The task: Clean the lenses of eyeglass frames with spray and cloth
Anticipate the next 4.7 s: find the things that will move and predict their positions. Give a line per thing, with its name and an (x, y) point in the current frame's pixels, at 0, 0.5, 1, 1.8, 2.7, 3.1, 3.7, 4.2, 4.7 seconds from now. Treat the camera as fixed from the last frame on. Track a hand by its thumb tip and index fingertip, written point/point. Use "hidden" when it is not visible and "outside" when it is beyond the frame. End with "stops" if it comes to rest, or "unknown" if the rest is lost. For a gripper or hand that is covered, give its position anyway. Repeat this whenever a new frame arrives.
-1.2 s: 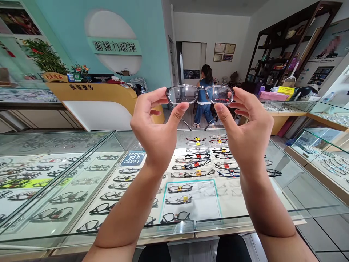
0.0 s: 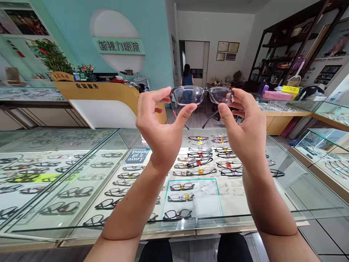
left hand: (196, 106)/(172, 91) (194, 104)/(172, 89) (194, 103)/(174, 87) (192, 106)/(174, 86) (193, 113)/(165, 80) (197, 110)/(162, 79) (198, 114)/(155, 76) (199, 111)/(164, 75) (204, 115)/(173, 80)
right hand: (220, 107)/(226, 88) (221, 106)/(228, 88) (222, 105)/(233, 87) (223, 105)/(236, 84) (218, 108)/(239, 83) (214, 112)/(235, 82) (242, 95)/(236, 89) (243, 95)/(236, 92) (244, 97)/(235, 91)

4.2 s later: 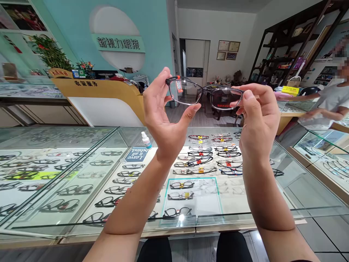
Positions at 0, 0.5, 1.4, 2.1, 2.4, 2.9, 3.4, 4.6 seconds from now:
dark-framed glasses with red tag: (205, 94) (209, 97) (202, 98) (191, 113) (190, 118) (186, 125) (210, 115) (252, 146)
left hand: (201, 110)/(168, 73) (206, 114)/(176, 78) (199, 109)/(166, 73) (181, 95)/(193, 92) (188, 102)/(202, 114) (198, 119)/(197, 127) (208, 120)/(206, 129) (183, 196)/(174, 203)
right hand: (245, 94)/(238, 91) (246, 96)/(237, 90) (238, 97)/(229, 97) (215, 116)/(208, 103) (200, 124)/(197, 104) (194, 135)/(194, 120) (220, 119)/(219, 118) (256, 142)/(251, 140)

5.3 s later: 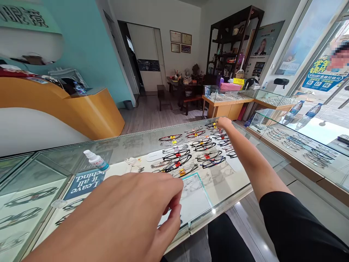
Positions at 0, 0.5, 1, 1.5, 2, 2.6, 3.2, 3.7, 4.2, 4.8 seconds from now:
clear pink thin-framed glasses: hidden hidden (213, 112) (167, 143) (165, 149) (172, 155) (178, 144) (173, 148) (183, 134) (188, 130)
left hand: (178, 209)/(162, 230) (171, 203)/(159, 225) (176, 191)/(167, 199) (166, 141)/(168, 145) (166, 151)/(163, 152) (161, 156)/(159, 157) (150, 146)/(155, 152) (160, 146)/(159, 154) (160, 148)/(159, 152) (94, 145)/(96, 154)
right hand: (216, 126)/(219, 125) (215, 124)/(218, 122) (209, 110)/(210, 113) (174, 140)/(169, 145) (167, 150)/(168, 150) (176, 154)/(178, 155) (183, 144)/(181, 145) (180, 148)/(180, 151) (187, 136)/(185, 139) (193, 133)/(192, 137)

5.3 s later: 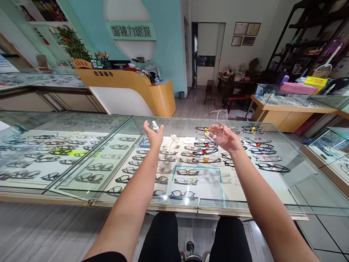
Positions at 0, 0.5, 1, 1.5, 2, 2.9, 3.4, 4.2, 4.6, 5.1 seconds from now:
clear pink thin-framed glasses: (220, 125) (220, 126) (220, 126) (220, 127) (210, 129) (205, 131) (205, 130) (209, 127) stops
small spray bottle with white top: (155, 128) (158, 127) (171, 131) (178, 135) (184, 134) (191, 138) (188, 135) (156, 129) stops
left hand: (162, 128)/(148, 121) (165, 128)/(161, 127) (166, 117)/(170, 134) (172, 119)/(175, 140) (175, 117)/(185, 137) (197, 136)/(193, 143) (193, 132)/(190, 138) (161, 131)/(158, 126) (167, 134)/(175, 124) (175, 137)/(179, 136)
right hand: (223, 128)/(221, 131) (222, 129)/(220, 131) (222, 129)/(220, 131) (222, 130)/(220, 132) (213, 131)/(214, 133) (203, 132)/(204, 135) (205, 131)/(206, 134) (208, 129)/(210, 133) stops

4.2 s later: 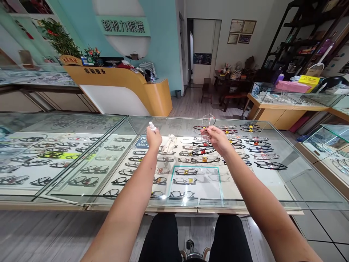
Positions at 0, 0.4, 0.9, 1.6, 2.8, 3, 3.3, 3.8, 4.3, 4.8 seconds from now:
clear pink thin-framed glasses: (207, 127) (208, 126) (207, 125) (202, 128) (204, 126) (205, 126) (204, 126) (204, 125) (202, 126) (197, 122)
beige cleaning cloth: (170, 143) (170, 143) (172, 143) (179, 138) (194, 137) (199, 138) (201, 141) (202, 144) (202, 144) (200, 141)
left hand: (158, 131)/(155, 126) (165, 134)/(172, 124) (173, 137)/(176, 136) (183, 125)/(179, 129) (191, 129)/(190, 130) (194, 130)/(188, 134) (199, 133)/(192, 137) (198, 134)/(198, 138) (205, 141)/(204, 142) (202, 136)/(200, 133)
right hand: (207, 129)/(208, 132) (208, 128)/(209, 131) (208, 128)/(209, 132) (203, 131)/(204, 135) (204, 129)/(205, 133) (205, 128)/(205, 132) (203, 129)/(204, 132) (203, 130)/(204, 132) (203, 131)/(204, 134) (200, 131)/(197, 130)

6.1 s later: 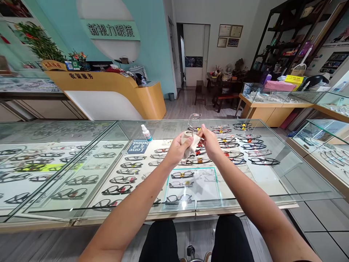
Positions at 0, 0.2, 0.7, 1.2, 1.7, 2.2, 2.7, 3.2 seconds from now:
left hand: (194, 137)/(193, 137) (195, 137)/(194, 139) (199, 144)/(197, 142) (201, 142)/(198, 141) (198, 139)/(195, 143) (193, 136)/(192, 145) (200, 140)/(197, 139) (189, 132)/(194, 139)
right hand: (200, 124)/(200, 138) (194, 130)/(190, 132) (196, 131)/(190, 132) (196, 130)/(190, 131) (194, 132)/(187, 134) (193, 133)/(187, 136) (196, 130)/(190, 132) (196, 130)/(191, 133)

